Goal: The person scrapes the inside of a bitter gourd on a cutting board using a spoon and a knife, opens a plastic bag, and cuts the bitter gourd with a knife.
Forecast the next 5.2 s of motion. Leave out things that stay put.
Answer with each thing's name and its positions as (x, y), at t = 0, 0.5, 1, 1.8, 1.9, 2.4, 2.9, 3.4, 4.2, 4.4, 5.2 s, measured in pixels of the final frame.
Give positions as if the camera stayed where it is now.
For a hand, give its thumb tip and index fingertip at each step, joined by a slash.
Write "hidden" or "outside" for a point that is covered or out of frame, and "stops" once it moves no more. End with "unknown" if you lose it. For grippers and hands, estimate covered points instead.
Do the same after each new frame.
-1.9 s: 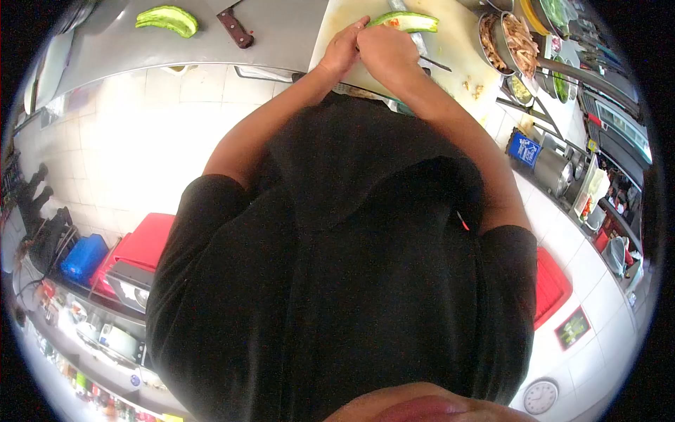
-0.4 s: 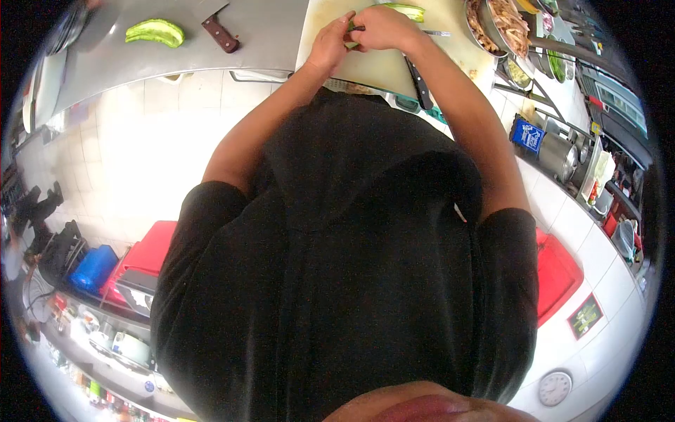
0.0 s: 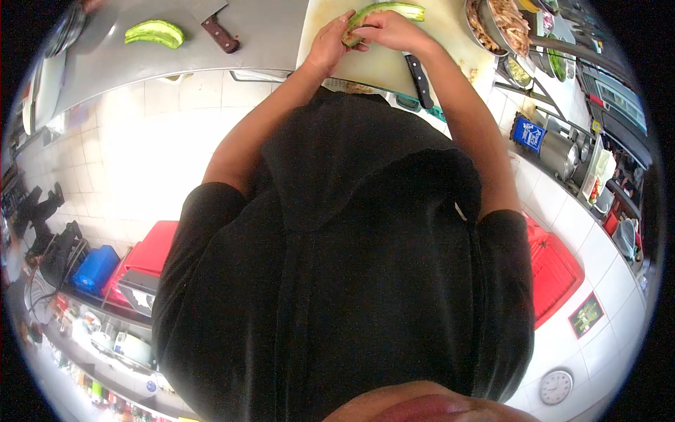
metal spoon: (434, 44) (441, 59) (481, 85) (518, 116) (501, 101) (467, 70) (469, 109) (470, 114) (469, 90) (470, 91) (479, 84)
left hand: (343, 18)/(356, 13) (346, 17)/(355, 12) (342, 17)/(357, 15) (343, 16)/(359, 14) (343, 17)/(359, 14) (344, 18)/(359, 15) (353, 23)/(357, 15) (360, 33)/(362, 10) (458, 80)/(456, 77) (464, 82)/(461, 75) (468, 73)/(465, 68)
right hand: (355, 33)/(363, 36) (440, 43)/(429, 51) (470, 76)/(466, 79) (512, 111)/(514, 114) (494, 93)/(496, 94) (464, 72)/(468, 72) (468, 87)/(464, 91) (470, 92)/(466, 94) (464, 90)/(461, 87) (467, 90)/(464, 85) (477, 86)/(473, 80)

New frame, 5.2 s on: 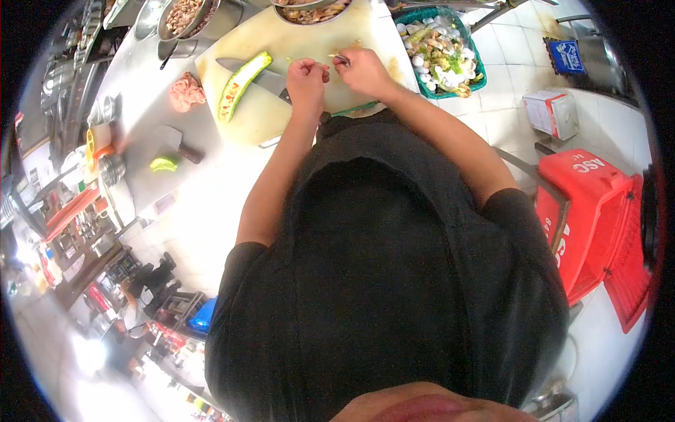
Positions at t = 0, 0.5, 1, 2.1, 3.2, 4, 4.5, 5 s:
metal spoon: (344, 60) (357, 45) (388, 40) (379, 43) (359, 88) (441, 66) (364, 25) (393, 85)
left hand: (321, 64)/(316, 62) (317, 62)/(310, 57) (317, 72)/(312, 65) (324, 61)/(325, 58) (341, 68)/(355, 67) (325, 80)/(321, 69) (329, 73)/(324, 63) (328, 77)/(332, 68)
right hand: (338, 66)/(339, 60) (359, 48)/(352, 41) (378, 40)/(382, 41) (370, 47)/(370, 42) (359, 95)/(358, 79) (434, 67)/(431, 56) (356, 28)/(355, 23) (389, 87)/(377, 82)

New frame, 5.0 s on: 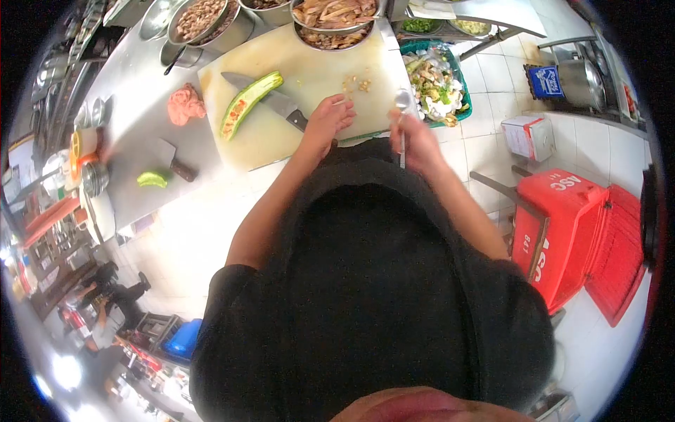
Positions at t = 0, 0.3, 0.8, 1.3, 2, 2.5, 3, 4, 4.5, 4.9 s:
bitter gourd half with orange seeds: (246, 100) (246, 100) (246, 100) (246, 100) (246, 100) (257, 92) (241, 107) (233, 110) (224, 111) (213, 124)
metal spoon: (403, 118) (362, 119) (393, 109) (387, 94) (500, 111) (486, 136) (480, 126) (240, 118) (214, 131) (208, 136)
left hand: (343, 106)/(344, 96) (326, 92)/(332, 90) (312, 96)/(322, 93) (352, 57)/(371, 63) (336, 74)/(332, 67) (268, 95)/(261, 90) (233, 125)/(221, 116) (231, 142)/(215, 127) (223, 138)/(213, 129) (218, 137)/(214, 132)
right hand: (399, 120)/(389, 114) (374, 134)/(371, 122) (407, 131)/(402, 120) (406, 119)/(397, 104) (494, 116)/(491, 116) (483, 137)/(484, 133) (478, 128)/(474, 131) (241, 121)/(249, 120) (214, 133)/(222, 128) (212, 136)/(218, 130)

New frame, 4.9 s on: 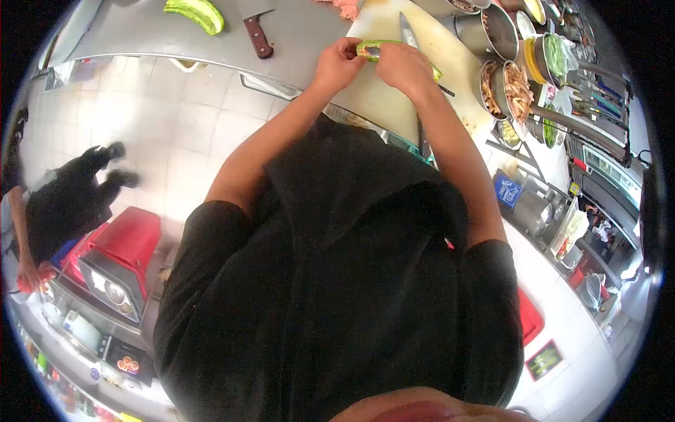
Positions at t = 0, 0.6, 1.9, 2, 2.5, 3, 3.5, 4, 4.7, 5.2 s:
bitter gourd half with orange seeds: (380, 45) (376, 46) (375, 46) (376, 44) (412, 59) stops
metal spoon: (376, 52) (441, 91) (372, 60) (372, 59) (375, 42) (380, 49) (393, 50) (433, 79) (489, 132) (510, 169)
left hand: (366, 57)/(360, 46) (365, 55)/(359, 47) (361, 58)/(359, 45) (363, 59)/(360, 45) (361, 55)/(362, 47) (353, 60)/(360, 53) (358, 60)/(359, 56) (397, 81)/(401, 77) (472, 130)/(472, 128) (503, 159)/(501, 158)
right hand: (389, 60)/(388, 58) (384, 62)/(387, 63) (373, 64)/(384, 66) (376, 65)/(382, 65) (362, 50)/(365, 50) (363, 56)/(363, 56) (371, 57)/(371, 55) (407, 80)/(408, 71) (475, 131)/(477, 127) (505, 166)/(503, 161)

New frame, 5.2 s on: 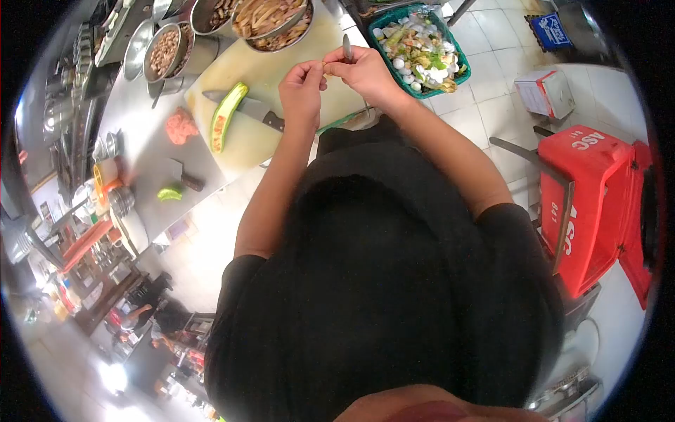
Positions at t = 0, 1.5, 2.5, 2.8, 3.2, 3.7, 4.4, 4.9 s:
bitter gourd half with orange seeds: (225, 114) (225, 114) (225, 114) (219, 115) (226, 111) (219, 136) (213, 139) (209, 145)
metal spoon: (348, 51) (403, 26) (387, 37) (347, 83) (287, 124) (257, 107) (216, 154) (205, 153)
black-handled chef's knife: (258, 111) (258, 111) (258, 111) (258, 111) (259, 113) (243, 97) (233, 107) (233, 107)
left hand: (318, 64)/(322, 64) (278, 103)/(276, 98) (289, 92)/(292, 86) (234, 126)/(224, 122) (223, 144)/(207, 138) (218, 164)/(204, 160) stops
right hand: (327, 66)/(324, 63) (385, 26)/(389, 24) (390, 49)/(394, 43) (337, 92)/(344, 88) (278, 140)/(289, 121) (251, 122)/(260, 98) (215, 160)/(220, 154) (204, 163)/(210, 152)

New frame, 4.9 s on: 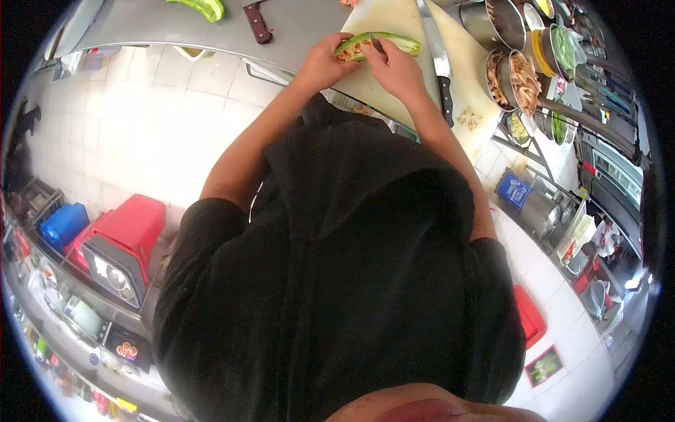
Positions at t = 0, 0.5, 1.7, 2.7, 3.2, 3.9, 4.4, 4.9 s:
metal spoon: (379, 46) (360, 52) (354, 42) (376, 54) (371, 49) (380, 48) (375, 44) (370, 44)
left hand: (357, 64)/(349, 36) (357, 63)/(351, 36) (357, 63)/(353, 33) (352, 53)/(352, 48) (350, 51)/(352, 49) (351, 49)/(351, 47) stops
right hand: (368, 50)/(376, 49) (366, 54)/(370, 55) (346, 48)/(358, 46) (358, 50)/(359, 56) (355, 48)/(354, 42) (358, 47)/(355, 47) (357, 45)/(354, 47) (358, 46)/(357, 40)

